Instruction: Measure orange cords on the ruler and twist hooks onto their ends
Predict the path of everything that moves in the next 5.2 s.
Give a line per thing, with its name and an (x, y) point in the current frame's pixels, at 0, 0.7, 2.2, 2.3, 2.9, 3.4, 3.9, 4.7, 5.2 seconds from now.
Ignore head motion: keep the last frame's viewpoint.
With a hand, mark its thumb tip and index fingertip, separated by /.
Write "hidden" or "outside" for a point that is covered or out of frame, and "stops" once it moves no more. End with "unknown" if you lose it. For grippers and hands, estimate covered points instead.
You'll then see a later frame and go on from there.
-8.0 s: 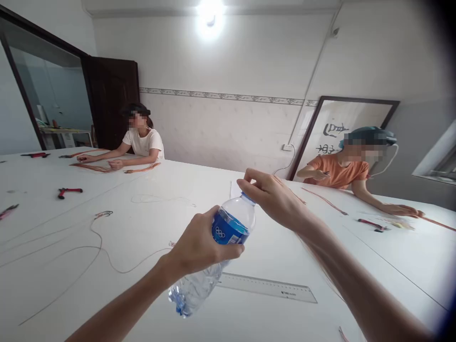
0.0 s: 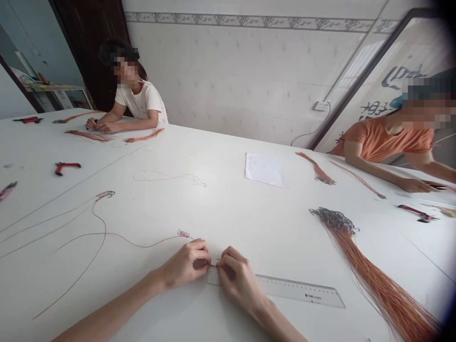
orange cord with metal hook: (146, 246) (232, 224) (257, 258) (256, 259) (255, 258) (254, 256) (253, 255) (256, 259) (255, 259)
left hand: (204, 263)/(207, 271) (224, 222)/(226, 229) (244, 256)/(256, 266) (245, 255)/(255, 266) (243, 254)/(252, 268) (239, 251)/(252, 270) (238, 248)/(250, 269) (241, 255)/(257, 273) (240, 254)/(253, 275)
right hand: (224, 265)/(223, 277) (243, 225)/(240, 233) (265, 261)/(270, 274) (266, 263)/(271, 277) (266, 262)/(268, 277) (263, 263)/(265, 273) (262, 258)/(265, 268) (266, 260)/(270, 271) (264, 260)/(269, 272)

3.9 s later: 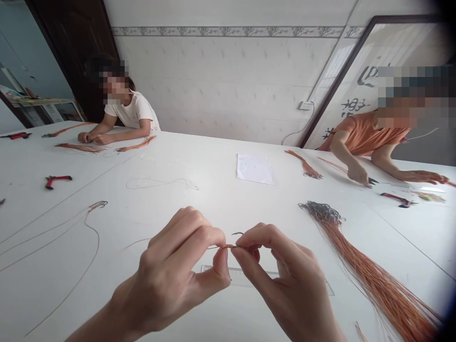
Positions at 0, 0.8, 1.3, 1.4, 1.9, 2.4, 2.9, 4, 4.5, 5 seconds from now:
right hand: (239, 248)/(241, 257) (241, 249)/(243, 258) (240, 249)/(242, 259) (240, 249)/(242, 259) (239, 252)/(243, 261) (239, 250)/(244, 263) (239, 247)/(244, 263) (241, 249)/(242, 264) stops

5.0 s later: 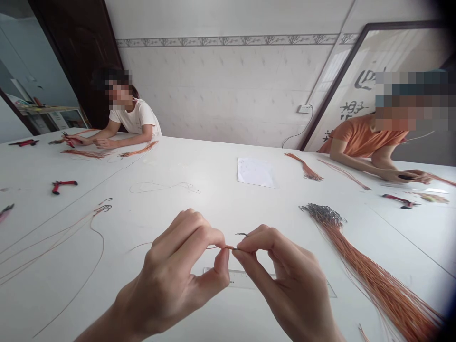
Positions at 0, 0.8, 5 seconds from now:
right hand: (241, 248)/(242, 262) (239, 249)/(243, 264) (268, 228)/(267, 216)

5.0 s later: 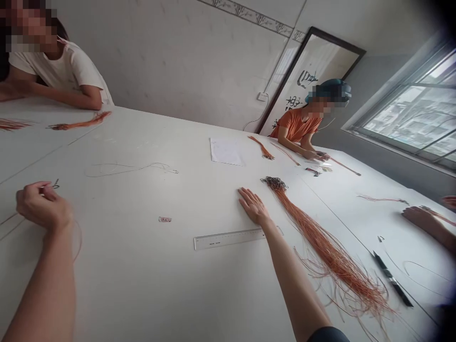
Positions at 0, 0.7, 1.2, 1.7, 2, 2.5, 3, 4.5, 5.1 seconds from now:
orange cord with metal hook: hidden (130, 245) (164, 272) (173, 272) (171, 275) stops
right hand: (240, 199)/(238, 190) (242, 200)/(240, 192) (247, 206)/(242, 205) (211, 224)/(210, 230) (203, 223)/(205, 230) (203, 225)/(208, 233) (205, 231)/(207, 234) stops

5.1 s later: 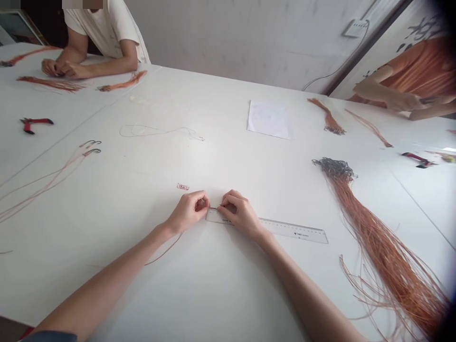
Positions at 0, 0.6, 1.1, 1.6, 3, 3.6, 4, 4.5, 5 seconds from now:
orange cord with metal hook: (180, 237) (178, 239) (178, 238) (183, 230) (264, 172) (262, 171) stops
left hand: (207, 209)/(207, 211) (206, 209)/(207, 211) (205, 206)/(206, 209) (209, 203)/(202, 206) (230, 158)/(249, 179) (232, 157)/(252, 180) (227, 157)/(248, 183) stops
right hand: (221, 208)/(225, 212) (220, 208)/(222, 209) (224, 207)/(220, 204) (219, 205)/(214, 208) (281, 176)/(292, 193) (279, 181)/(290, 194) (278, 178)/(287, 194) stops

